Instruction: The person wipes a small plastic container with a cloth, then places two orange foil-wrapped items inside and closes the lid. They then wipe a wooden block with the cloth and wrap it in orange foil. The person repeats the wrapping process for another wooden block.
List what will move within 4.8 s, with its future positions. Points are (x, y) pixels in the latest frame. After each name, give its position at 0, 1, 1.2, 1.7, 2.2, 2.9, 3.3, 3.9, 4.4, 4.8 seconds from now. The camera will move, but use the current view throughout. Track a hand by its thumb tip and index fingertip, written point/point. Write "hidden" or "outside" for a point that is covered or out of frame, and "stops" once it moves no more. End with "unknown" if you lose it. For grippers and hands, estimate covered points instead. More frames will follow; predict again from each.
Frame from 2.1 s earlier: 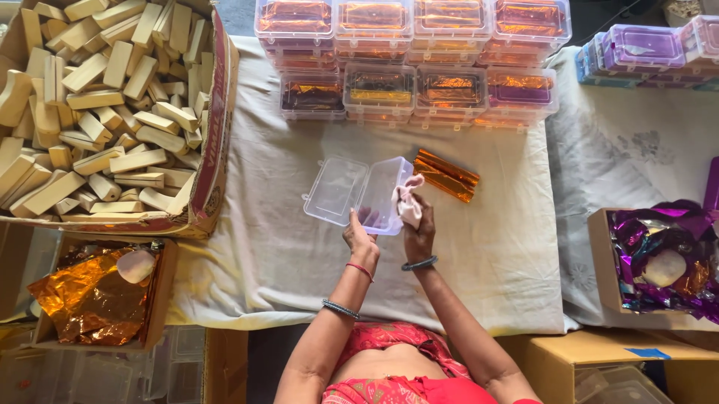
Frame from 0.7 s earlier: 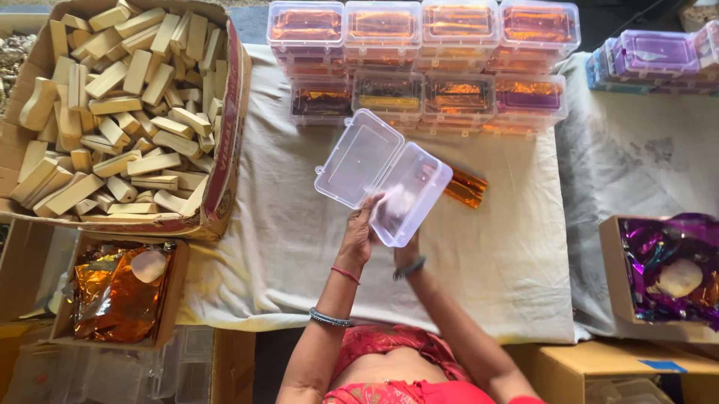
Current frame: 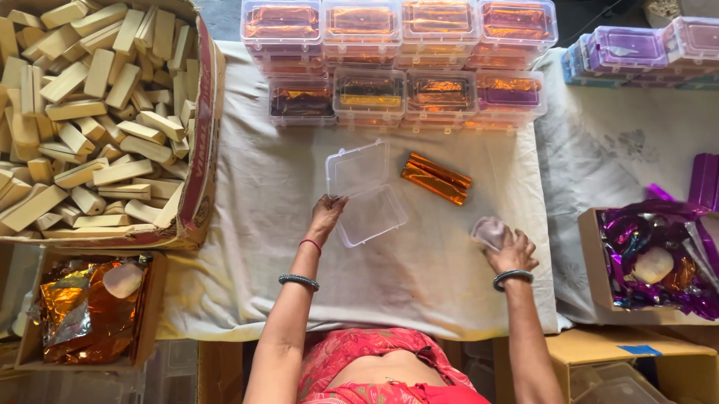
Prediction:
orange foil-wrapped bar: (434, 186) (434, 186) (434, 186) (427, 181) (429, 195) (364, 203) (359, 200) (364, 198) (364, 200) (366, 194)
left hand: (347, 197)/(343, 201) (351, 230)/(334, 203) (349, 230)/(334, 202) (349, 230)/(333, 202) (348, 231)/(333, 202) (352, 228)/(332, 194) (351, 216)/(346, 191) (342, 207)/(344, 191) stops
right hand: (481, 245)/(502, 228) (405, 212)/(406, 213) (432, 191)/(435, 186) (436, 190)/(442, 181) (429, 196)/(430, 186) (370, 205)/(365, 194) (368, 201)/(364, 190) (383, 208)/(380, 190) (383, 205)/(382, 194) (391, 200)/(388, 181)

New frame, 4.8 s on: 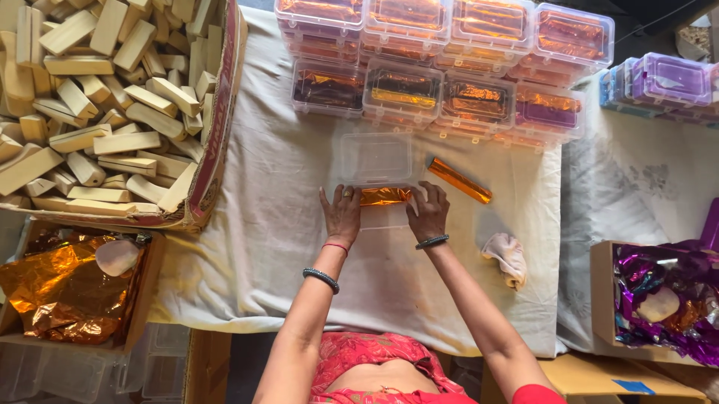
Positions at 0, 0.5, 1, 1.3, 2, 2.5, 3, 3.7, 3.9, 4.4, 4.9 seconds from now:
orange foil-wrapped bar: (461, 180) (461, 180) (461, 180) (461, 180) (461, 180) (461, 180) (454, 177) (433, 205) (401, 218) (375, 211) (375, 216)
left hand: (353, 203)/(357, 189) (362, 217)/(348, 194) (360, 217)/(348, 197) (362, 216)/(353, 192) (354, 217)/(348, 193) (369, 229)/(354, 201) (367, 233)/(355, 201) (369, 219)/(357, 198) (378, 212)/(378, 201) (344, 212)/(335, 202) (362, 230)/(357, 208)
right hand: (408, 205)/(408, 186) (408, 209)/(408, 189) (407, 212)/(406, 191) (401, 211)/(399, 192) (403, 213)/(402, 195) (402, 213)/(405, 193) (456, 185)/(460, 170) (440, 206)/(428, 198) (407, 220)/(400, 210) (381, 216)/(385, 207) (384, 218)/(383, 209)

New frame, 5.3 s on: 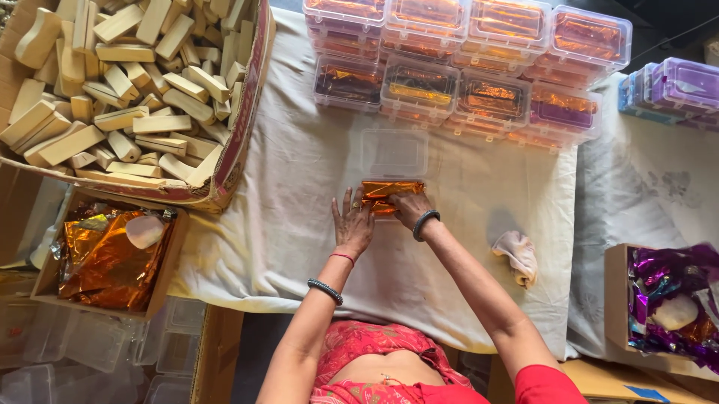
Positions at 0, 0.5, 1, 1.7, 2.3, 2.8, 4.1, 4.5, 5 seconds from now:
clear plastic hinged container: (392, 198) (393, 198) (393, 200) (396, 199) (392, 195) (394, 202) (393, 207) (383, 189) (341, 83)
orange foil-wrapped bar: (392, 189) (392, 189) (392, 189) (392, 189) (392, 189) (395, 193) (393, 197) (384, 178) (341, 74)
orange foil-wrapped bar: (388, 206) (396, 208) (395, 208) (394, 207) (394, 207) (394, 210) (391, 216) (381, 198) (341, 92)
left hand: (372, 215)/(369, 204) (372, 215)/(370, 202) (372, 215)/(370, 201) (369, 219)/(357, 198) (361, 215)/(357, 196) (364, 215)/(357, 205) (360, 215)/(357, 211) (346, 195)/(348, 194) (308, 95)/(310, 93)
right hand: (394, 212)/(392, 202) (427, 211)/(425, 202) (420, 211)/(421, 203) (428, 193)/(432, 181) (440, 162)/(428, 164) (420, 209)/(427, 189) (423, 223)/(421, 216) (418, 215)/(421, 207) (454, 225)/(462, 218)

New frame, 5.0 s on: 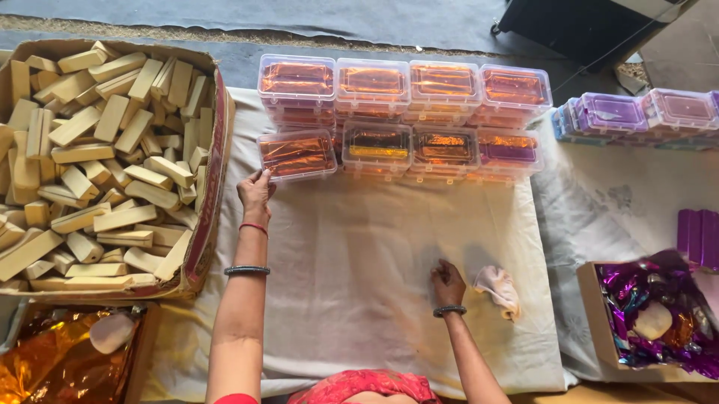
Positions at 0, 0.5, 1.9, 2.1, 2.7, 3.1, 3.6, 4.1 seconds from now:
pale pink cloth: (498, 290) (498, 290) (498, 290) (498, 290) (488, 283) (470, 265) (447, 263) (446, 264)
left hand: (268, 169)/(269, 167) (275, 154)/(276, 156) (331, 199)/(323, 165) (346, 271)/(335, 241) (358, 330)/(346, 299) (359, 342)/(347, 313) (285, 331)/(277, 315) (81, 263)/(83, 251)
right hand: (433, 269)/(440, 260) (433, 270)/(438, 262) (433, 271)/(438, 263) (434, 273)/(439, 264) (488, 299)/(500, 276) (481, 283)/(479, 264) (435, 275)/(452, 263) (437, 280)/(438, 260)

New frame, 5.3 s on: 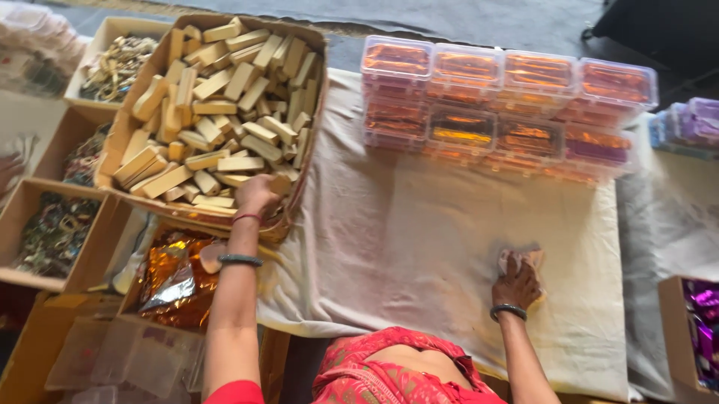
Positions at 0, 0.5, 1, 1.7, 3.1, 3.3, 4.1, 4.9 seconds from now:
pale pink cloth: (517, 264) (524, 263) (520, 268) (453, 237) (449, 220) (435, 244) (452, 244) (441, 219)
pale wooden block: (273, 189) (413, 243) (458, 246) (441, 249) (435, 247) (426, 238) (435, 250) (427, 243)
pale wooden block: (282, 184) (433, 255) (509, 238) stops
left hand: (280, 192)/(272, 180) (427, 251)/(423, 244) (473, 237)/(467, 237) (434, 236)/(454, 238) (431, 231)/(442, 237) (420, 232)/(431, 235) (432, 228)/(445, 231) (425, 224)/(436, 221)
right hand: (508, 275)/(512, 252) (508, 279)/(514, 255) (513, 286)/(514, 262) (450, 250)/(460, 232) (458, 241)/(458, 224) (437, 264)/(435, 248) (455, 262)/(454, 250) (443, 228)/(447, 214)

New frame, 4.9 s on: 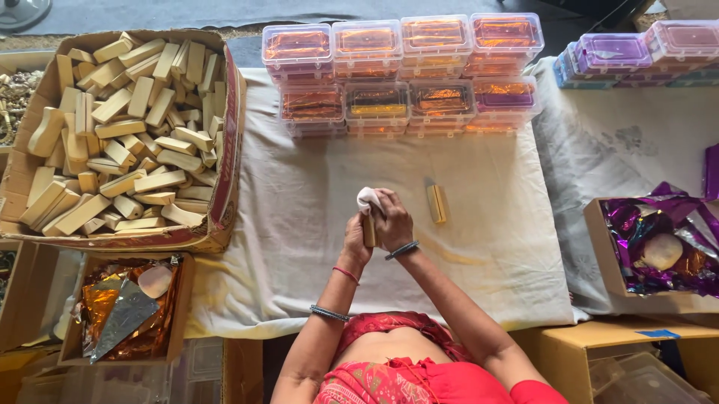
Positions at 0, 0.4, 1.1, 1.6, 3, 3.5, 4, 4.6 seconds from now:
pale pink cloth: (368, 200) (380, 229) (385, 202) (380, 217) (376, 224) (382, 202) (408, 209) (385, 193)
pale wooden block: (368, 226) (353, 220) (381, 233) (372, 218) (363, 215) (378, 215) (378, 217) (379, 225)
left hand: (362, 207)/(373, 202) (341, 206)/(358, 205) (379, 206)/(388, 207) (363, 205)/(371, 199) (356, 205)/(363, 199) (370, 204)/(383, 204) (384, 211)/(384, 201) (363, 202)/(384, 205)
right hand: (372, 208)/(372, 194) (386, 241)/(382, 226) (388, 202)/(388, 204) (380, 224)/(385, 215) (375, 239)/(375, 222) (384, 215)/(390, 200) (415, 185)/(406, 189) (381, 204)/(386, 188)

